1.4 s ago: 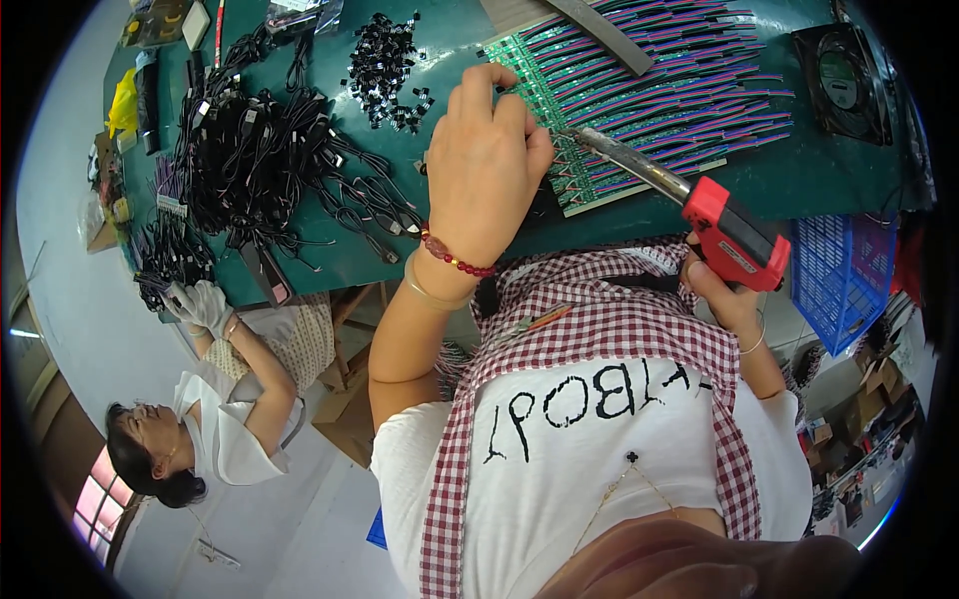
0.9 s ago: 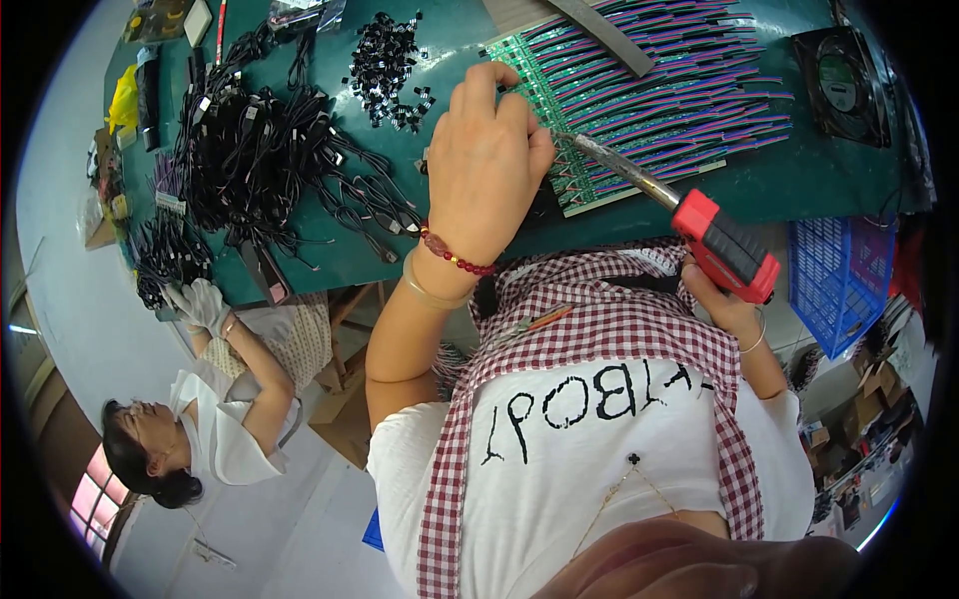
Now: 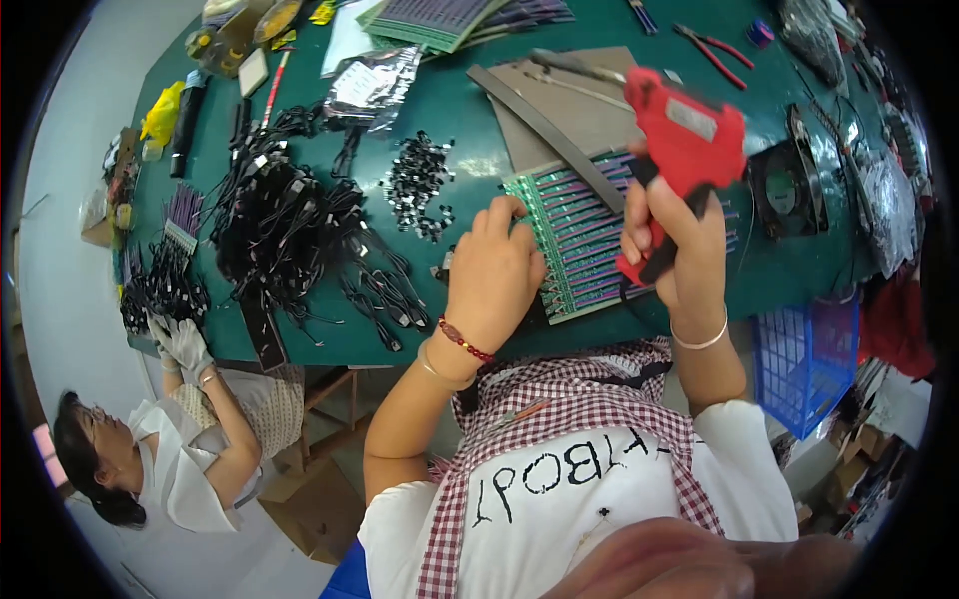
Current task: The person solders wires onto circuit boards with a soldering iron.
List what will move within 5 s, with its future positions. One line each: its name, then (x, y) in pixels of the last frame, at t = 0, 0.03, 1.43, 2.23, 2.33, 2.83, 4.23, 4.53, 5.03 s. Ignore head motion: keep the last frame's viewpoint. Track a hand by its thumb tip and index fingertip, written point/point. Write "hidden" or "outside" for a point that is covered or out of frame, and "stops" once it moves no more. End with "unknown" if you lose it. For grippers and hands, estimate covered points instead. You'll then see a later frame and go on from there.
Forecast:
red and black soldering gun: (674, 138) (681, 151) (747, 186) (636, 147) (655, 151) (636, 165) (622, 195) (626, 205) (692, 244)
black cable with thin wire ends: hidden hidden (463, 196) (582, 233) (538, 233) (549, 243) (577, 259) (577, 273) (517, 257)
left hand: (530, 252)/(521, 250) (532, 253)/(524, 251) (459, 208)/(482, 208) (573, 232)/(567, 229) (566, 229)/(561, 231) (571, 240)/(565, 235) (565, 264)/(563, 255) (567, 276)/(565, 268) (524, 252)/(520, 251)
right hand: (660, 181)/(638, 148) (663, 191)/(643, 159) (708, 222)/(703, 174) (595, 218)/(601, 200) (606, 211)/(608, 196) (590, 228)/(597, 178) (588, 247)/(594, 240) (587, 253)/(595, 240) (647, 282)/(650, 244)

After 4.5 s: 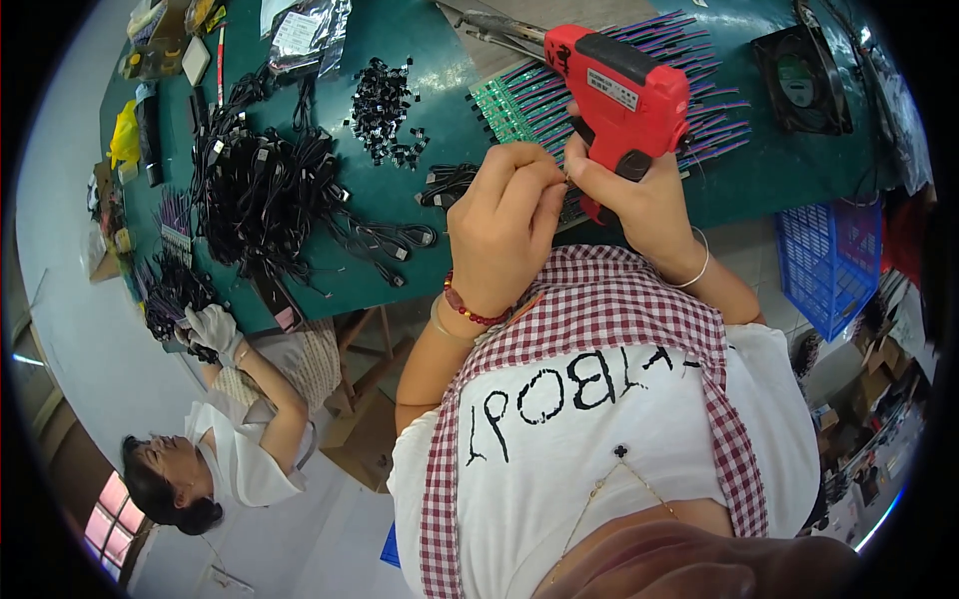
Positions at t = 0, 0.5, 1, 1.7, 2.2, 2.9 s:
red and black soldering gun: (611, 96) (698, 137) (687, 207) (686, 222) stops
black cable with thin wire ends: (565, 180) (499, 168) hidden hidden hidden hidden
left hand: (555, 184)/(549, 177) (506, 160)/(501, 161) (506, 150)/(499, 147) stops
right hand: (573, 157)/(581, 140) (649, 181)/(648, 137) (665, 244)/(661, 213) (658, 262)/(661, 246) (660, 259)/(661, 244) (663, 266)/(664, 222)

